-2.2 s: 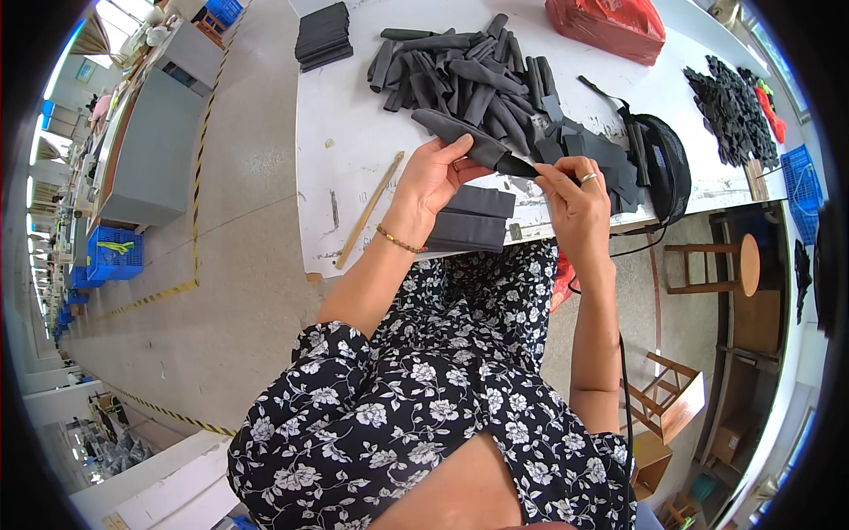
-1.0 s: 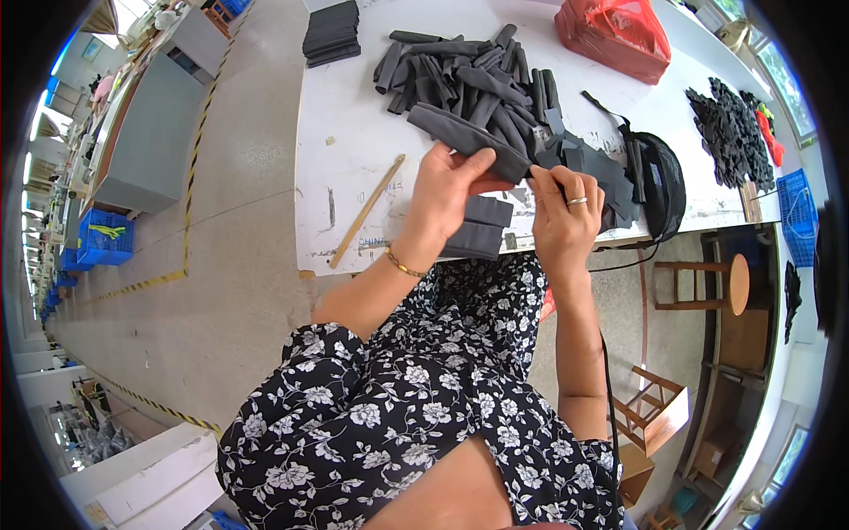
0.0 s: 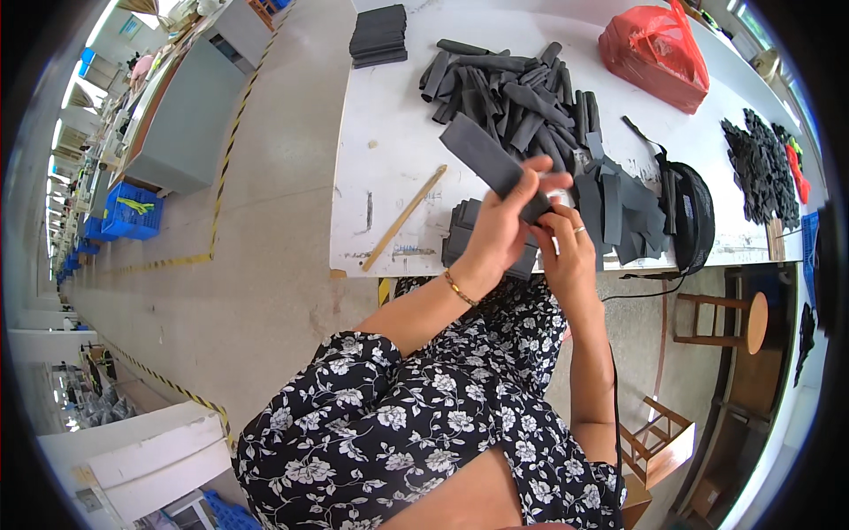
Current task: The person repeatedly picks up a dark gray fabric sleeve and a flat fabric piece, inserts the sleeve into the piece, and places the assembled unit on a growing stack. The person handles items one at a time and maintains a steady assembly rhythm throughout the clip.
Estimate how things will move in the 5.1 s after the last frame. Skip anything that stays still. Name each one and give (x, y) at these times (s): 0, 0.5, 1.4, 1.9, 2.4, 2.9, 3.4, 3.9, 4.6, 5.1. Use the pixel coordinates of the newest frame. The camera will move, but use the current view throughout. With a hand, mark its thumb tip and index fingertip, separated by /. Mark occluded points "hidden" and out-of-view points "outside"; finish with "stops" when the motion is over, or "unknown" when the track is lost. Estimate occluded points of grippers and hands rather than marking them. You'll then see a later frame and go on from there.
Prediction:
dark gray fabric sleeve: (495, 167) (502, 172) (495, 161) (510, 196) (506, 224) stops
dark gray fabric sleeve: hidden hidden hidden hidden hidden hidden (530, 163) (513, 159) (638, 185) (638, 185)
left hand: (522, 165)/(542, 163) (514, 154)/(537, 156) (489, 135)/(520, 131) (462, 150)/(473, 144) (480, 204)/(474, 199) (508, 188)/(507, 186) (545, 174)/(547, 175) (529, 162)/(533, 160) (666, 387)/(686, 384) (603, 211)/(619, 176)
right hand: (539, 226)/(547, 217) (552, 220)/(556, 215) (538, 195)/(550, 196) (559, 210)/(563, 208) (558, 218)/(562, 218) (675, 229)/(676, 228) (597, 212)/(606, 209) (611, 213)/(613, 209) (590, 151)/(593, 149) (571, 119)/(582, 115)

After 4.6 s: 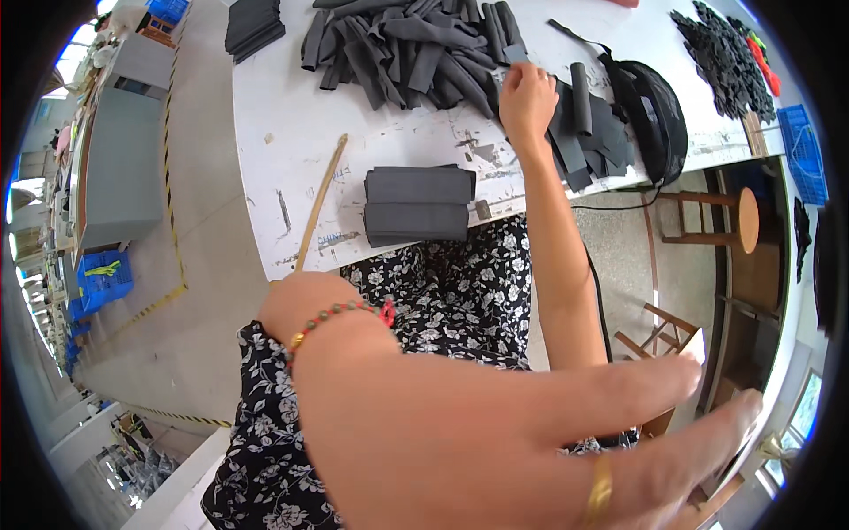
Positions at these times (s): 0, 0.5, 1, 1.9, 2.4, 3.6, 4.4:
dark gray fabric sleeve: (581, 99) (581, 99) (581, 99) (368, 149) (382, 130) (379, 129) (364, 115)
flat black fabric strip: hidden hidden hidden (531, 144) (528, 131) (434, 155) (430, 164)
small bunch of gray fabric sleeves: (501, 26) (493, 21) (443, 51) (456, 52) stops
left hand: (617, 427)/(650, 417) (446, 233)/(465, 154) (346, 102)/(322, 85) (347, 121)/(376, 120) (369, 124)/(384, 110) (370, 122)/(382, 121) (381, 125)/(396, 113)
right hand: (514, 70)/(518, 67) (488, 39)/(500, 31) (449, 74)/(455, 65) (636, 123)/(650, 125) (538, 159)/(542, 155) (457, 171)/(444, 144) (429, 180)/(425, 132)

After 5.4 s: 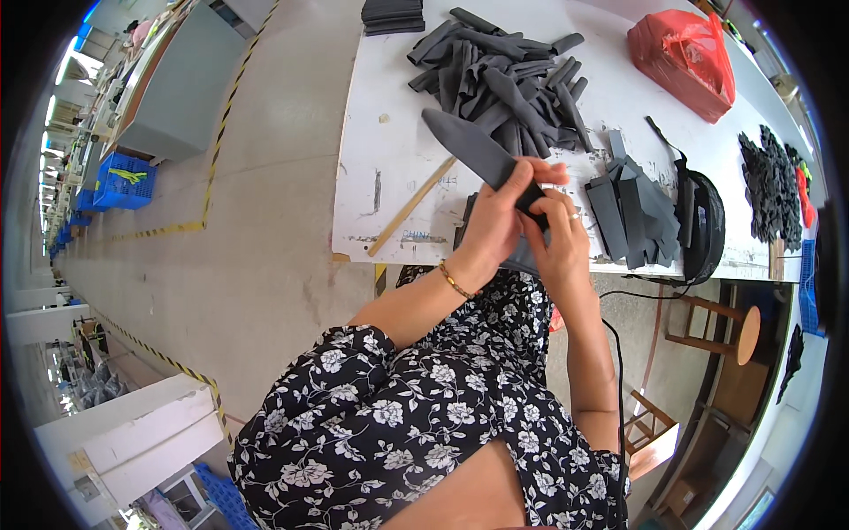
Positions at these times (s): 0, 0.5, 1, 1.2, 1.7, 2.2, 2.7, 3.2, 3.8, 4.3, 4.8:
dark gray fabric sleeve: (483, 155) (490, 159) (489, 163) (488, 164) (487, 162) (481, 156) (481, 157) (515, 189) (524, 222) stops
dark gray fabric sleeve: (513, 99) (513, 99) (513, 99) (513, 99) (513, 99) (513, 99) (513, 99) (513, 99) (513, 99) (503, 114) (494, 131)
flat black fabric strip: (537, 212) (553, 196) hidden hidden hidden hidden hidden hidden hidden hidden hidden
flat black fabric strip: hidden hidden hidden hidden hidden hidden hidden (604, 206) (604, 206) (603, 202) (600, 186)
left hand: (519, 158)/(540, 162) (499, 135)/(524, 134) (510, 149)/(536, 151) (510, 150)/(535, 151) (504, 147)/(531, 149) (486, 136)/(524, 134) (467, 128)/(504, 120) (468, 150)/(476, 146) (481, 95)/(474, 100) (499, 114)/(507, 110) (501, 126)/(511, 126)
right hand: (529, 223)/(541, 208) (548, 213)/(554, 206) (544, 205)/(546, 200) (543, 203)/(545, 199) (536, 201)/(541, 196) (559, 183)/(554, 177) (523, 189)/(526, 179) (554, 207)/(552, 202) (608, 220)/(625, 214) (600, 226)/(605, 221) (587, 200)/(603, 193)

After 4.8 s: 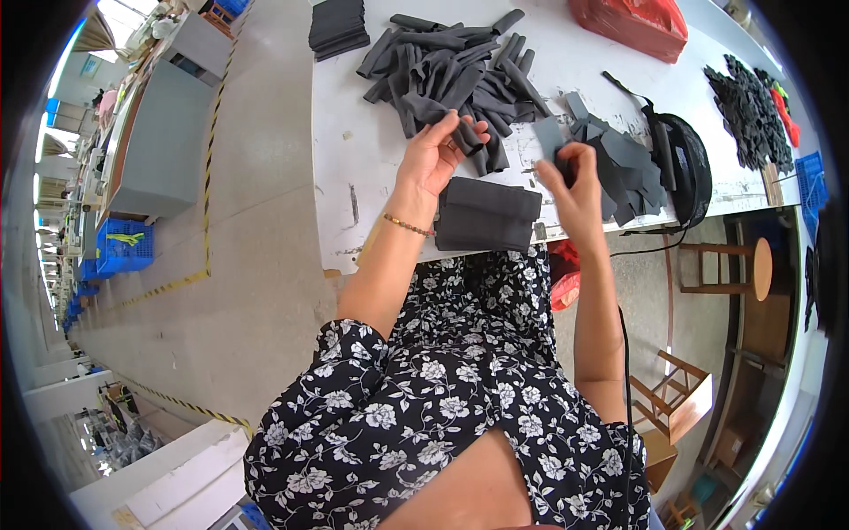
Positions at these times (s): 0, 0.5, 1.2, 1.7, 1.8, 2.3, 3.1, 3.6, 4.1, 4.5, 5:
dark gray fabric sleeve: (444, 122) (453, 136) (443, 139) (447, 142) (447, 140) (413, 130) (419, 139) (412, 140) (419, 143) (408, 142) (419, 157)
flat black fabric strip: (554, 146) (546, 154) (505, 178) (516, 165) (513, 164) (494, 174) (482, 164) (469, 170) (483, 173) (483, 174) (481, 188)
left hand: (450, 115)/(460, 112) (467, 146)/(469, 125) (456, 128)/(462, 130) (464, 135)/(473, 126) (464, 134)/(472, 122) (474, 134)/(488, 120) (439, 125)/(454, 124) (433, 127)/(449, 126) (439, 130)/(457, 130) (427, 128)/(445, 131) (449, 146)/(474, 149)
right hand: (550, 164)/(565, 154) (541, 173)/(548, 176) (520, 200)/(517, 169) (528, 180)/(516, 153) (531, 179)/(516, 151) (491, 186)/(502, 146) (495, 187)/(497, 180) (485, 190)/(487, 185) (500, 194)/(506, 190) (502, 190)/(510, 188) (486, 197)/(490, 187)

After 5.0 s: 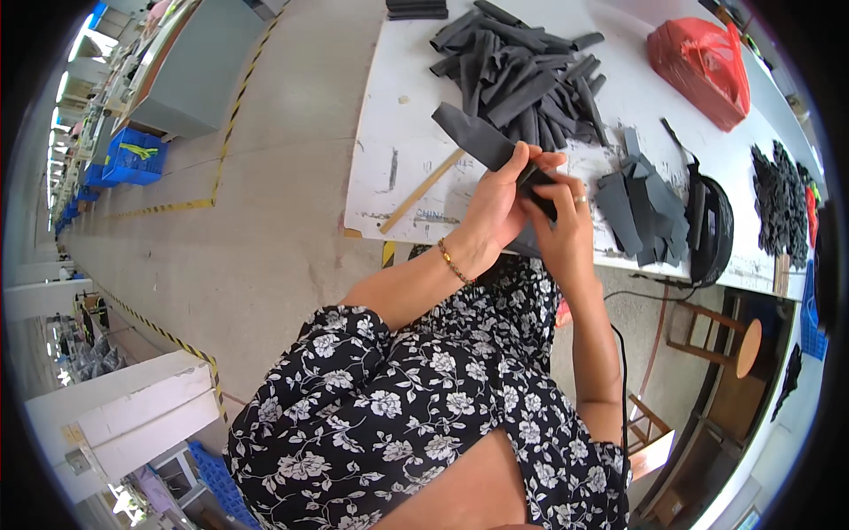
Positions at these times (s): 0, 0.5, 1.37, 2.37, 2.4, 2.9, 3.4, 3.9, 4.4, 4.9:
dark gray fabric sleeve: (483, 142) (519, 145) (509, 148) (512, 144) (515, 147) (461, 118) (493, 119) (512, 146) (506, 138) (420, 103)
flat black fabric strip: (540, 191) (574, 189) hidden hidden hidden hidden hidden hidden hidden hidden
left hand: (518, 141)/(539, 151) (524, 126)/(549, 135) (523, 135)/(548, 141) (482, 123)/(489, 112) (485, 124)/(491, 113) (435, 93)/(448, 91) (462, 88)/(466, 77) (470, 106)/(474, 106) (472, 104)/(475, 107) (381, 82)/(395, 79)
right hand: (536, 200)/(543, 192) (562, 207)/(567, 199) (558, 195)/(562, 189) (560, 167)/(566, 167) (558, 166)/(564, 166) (534, 267)/(541, 261) (566, 150)/(557, 154) (573, 164)/(575, 167) (548, 167)/(554, 166) (507, 260)/(514, 255)

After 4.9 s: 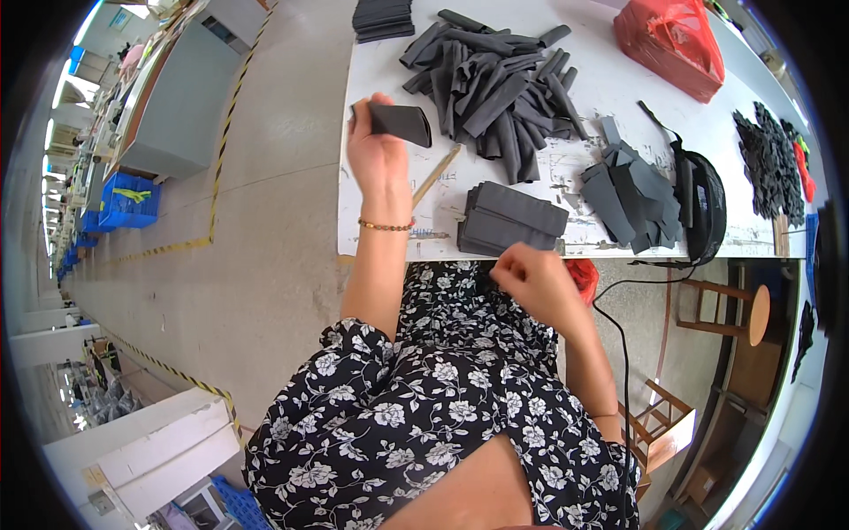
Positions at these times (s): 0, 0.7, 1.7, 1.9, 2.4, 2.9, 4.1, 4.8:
dark gray fabric sleeve: (398, 123) (481, 143) (521, 217) (530, 222) (528, 214) (513, 173) (469, 173) (528, 201)
left hand: (358, 107)/(371, 103) (425, 120)/(454, 125) (513, 180)/(507, 171) (510, 182)/(509, 177) (503, 169)/(509, 168) (480, 139)/(509, 141) (433, 120)/(451, 119) (499, 167)/(493, 163)
right hand: (500, 266)/(506, 260) (512, 193)/(506, 174) (543, 180)/(537, 179) (542, 183)/(533, 181) (543, 182)/(536, 180) (534, 194)/(537, 187) (522, 198)/(520, 204) (567, 213)/(576, 201)

